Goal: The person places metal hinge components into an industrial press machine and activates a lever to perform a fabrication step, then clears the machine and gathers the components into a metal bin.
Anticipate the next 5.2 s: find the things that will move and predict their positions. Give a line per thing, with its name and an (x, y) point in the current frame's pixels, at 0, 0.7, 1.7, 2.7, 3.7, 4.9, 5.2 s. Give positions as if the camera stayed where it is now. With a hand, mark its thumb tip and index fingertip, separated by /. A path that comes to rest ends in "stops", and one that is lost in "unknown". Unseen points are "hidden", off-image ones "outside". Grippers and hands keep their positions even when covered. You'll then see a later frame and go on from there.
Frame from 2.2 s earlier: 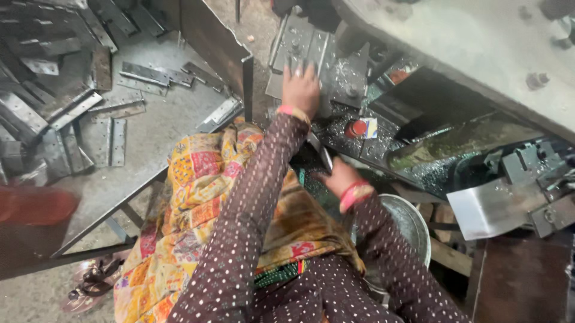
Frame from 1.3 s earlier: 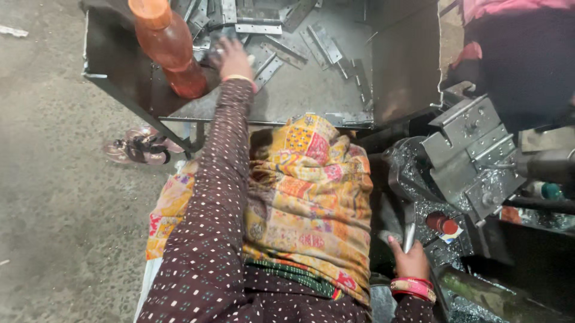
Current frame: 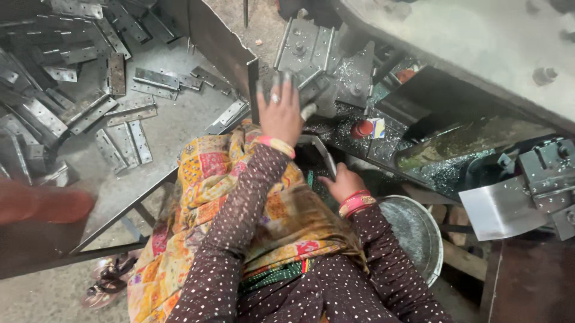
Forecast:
steel butt hinge: (327, 50) (329, 38) hidden hidden hidden hidden hidden
steel butt hinge: (305, 83) (322, 80) (324, 61) (325, 53) (323, 63) (322, 91) (321, 83)
left hand: (305, 106)/(293, 85) (315, 112)/(315, 97) (319, 89)/(318, 81) (324, 81)/(316, 73) (314, 100)/(316, 90) (318, 118)/(313, 99) (311, 117)/(311, 103)
right hand: (319, 178)/(339, 174) (320, 182)/(339, 174) (321, 179)/(340, 171) (320, 176)/(339, 169) (319, 175)/(339, 168) (319, 181)/(339, 173) (315, 190)/(331, 183)

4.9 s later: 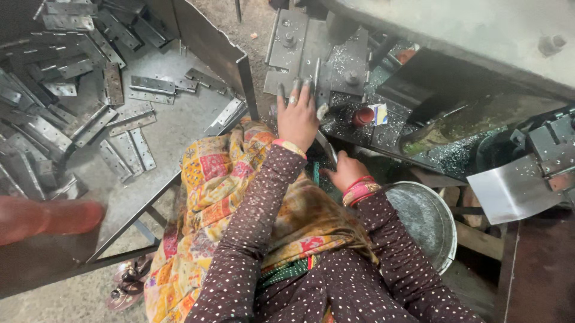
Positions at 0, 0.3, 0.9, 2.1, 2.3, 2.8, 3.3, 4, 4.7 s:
bent steel press lever: (328, 149) (323, 157) (324, 155) (330, 154) (328, 162) (333, 165) (334, 159) (326, 152) (327, 154)
steel butt hinge: (316, 81) (315, 73) (314, 59) (318, 53) (323, 54) (320, 53) (320, 53) (320, 53) (319, 31)
steel butt hinge: (117, 160) (117, 160) (117, 160) (117, 160) (117, 160) (111, 168) (120, 155) (307, 91) (312, 77)
left hand: (314, 109)/(308, 90) (307, 108)/(306, 94) (308, 90)/(305, 75) (310, 79)/(310, 82) (293, 89)/(292, 84) (104, 177)/(99, 174) (115, 164)/(110, 162) (316, 123)/(298, 107) (307, 106)/(306, 92)
right hand: (321, 172)/(341, 163) (318, 182)/(334, 173) (319, 180)/(339, 169) (324, 175)/(343, 162) (324, 184)/(337, 175) (326, 185)/(344, 173) (324, 178)/(345, 169) (320, 176)/(340, 166) (323, 175)/(342, 164)

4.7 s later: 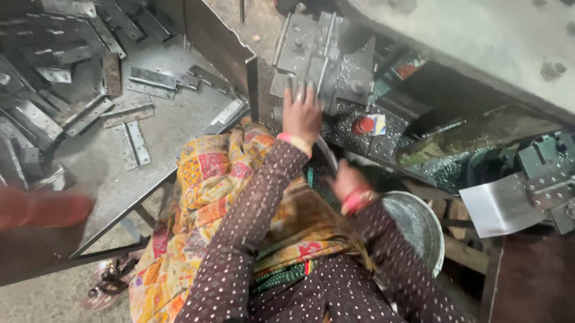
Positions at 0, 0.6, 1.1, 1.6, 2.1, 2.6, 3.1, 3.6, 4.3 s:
steel butt hinge: (320, 79) (321, 68) (323, 56) (324, 50) (326, 52) (318, 96) (303, 85) (323, 81) (324, 66)
left hand: (314, 106)/(315, 92) (319, 96)/(314, 83) (320, 84)/(316, 75) (317, 80)/(316, 73) (320, 86)/(319, 81) (328, 110)/(330, 102) (315, 109)/(299, 88) (319, 102)/(314, 83) (322, 93)/(317, 77)
right hand: (323, 176)/(343, 166) (324, 174)/(343, 166) (323, 173)/(342, 164) (322, 173)/(342, 163) (323, 177)/(343, 169) (320, 174)/(341, 166) (321, 177)/(341, 167) (321, 184)/(336, 178) (324, 179)/(342, 169)

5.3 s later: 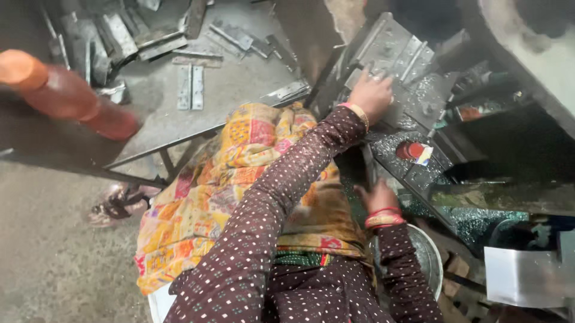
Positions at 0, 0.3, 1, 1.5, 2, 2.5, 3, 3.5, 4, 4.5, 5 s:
steel butt hinge: (409, 63) (402, 62) (398, 62) (398, 62) (398, 62) (398, 62) (398, 62) (398, 62) (398, 62) (398, 62) (404, 44)
steel butt hinge: (190, 87) (190, 87) (177, 95) (194, 110) (202, 118) (192, 108) (268, 63) (376, 89) (386, 88) (385, 88) (387, 77)
left hand: (383, 98)/(382, 94) (387, 92)/(383, 84) (195, 110)/(183, 98) (190, 100)/(185, 86) (183, 102)/(182, 90) (198, 107)/(190, 93) (259, 61)/(267, 35) (356, 107)/(358, 81) (367, 116)/(370, 104) (367, 120)/(370, 107) (372, 102)/(371, 86)
right hand: (355, 187)/(381, 177) (350, 188)/(370, 184) (352, 188)/(373, 191) (355, 187)/(375, 190) (355, 185)/(375, 188) (355, 187)/(374, 188) (350, 182)/(372, 183) (350, 179)/(370, 181) (348, 180)/(368, 182) (349, 184)/(368, 183) (350, 176)/(372, 175)

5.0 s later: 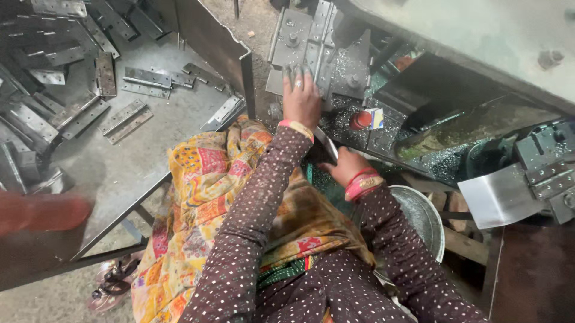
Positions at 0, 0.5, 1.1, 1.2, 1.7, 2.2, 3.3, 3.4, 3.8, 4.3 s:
bent steel press lever: (327, 145) (327, 145) (328, 152) (322, 162) (326, 150) (326, 151) (325, 156) (326, 145) (322, 156) (320, 156)
steel butt hinge: (318, 65) (322, 54) (324, 37) (323, 37) (318, 95) (308, 94) (319, 79) (318, 69) (316, 67) (318, 54)
left hand: (314, 92)/(308, 77) (320, 87)/(316, 76) (317, 68)/(316, 62) (316, 68)/(316, 61) (315, 126)/(313, 112) (340, 89)/(339, 83) (312, 102)/(309, 89) (312, 93)/(308, 80) (312, 99)/(309, 83) (317, 86)/(315, 77)
right hand: (322, 167)/(342, 159) (321, 169)/(341, 160) (321, 174)/(339, 165) (316, 179)/(331, 173) (318, 171)/(340, 163) (318, 171)/(339, 164) (319, 174)/(338, 165) (321, 169)/(341, 160) (317, 180)/(335, 170) (318, 179)/(335, 171)

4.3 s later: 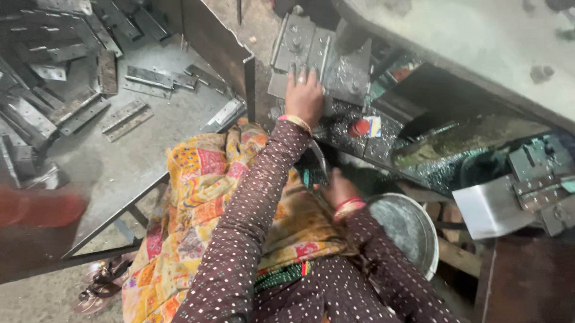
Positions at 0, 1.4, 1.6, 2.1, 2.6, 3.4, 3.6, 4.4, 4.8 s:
bent steel press lever: (321, 160) hidden hidden (335, 168) (333, 165) (345, 156) (341, 160) (326, 162) (321, 169)
steel butt hinge: (323, 59) (325, 60) (325, 60) (325, 60) (325, 60) (325, 60) (325, 60) (327, 45) hidden
steel butt hinge: (127, 120) (152, 156) (147, 159) (159, 125) (275, 98) (290, 109) (304, 99) (317, 89) (318, 74)
left hand: (320, 90)/(318, 81) (170, 150)/(170, 148) (174, 152)/(173, 151) (171, 127)/(156, 116) (302, 107)/(303, 103) (323, 122)/(315, 105) (325, 120)/(317, 98) (315, 109)/(312, 95) (316, 101)/(311, 89)

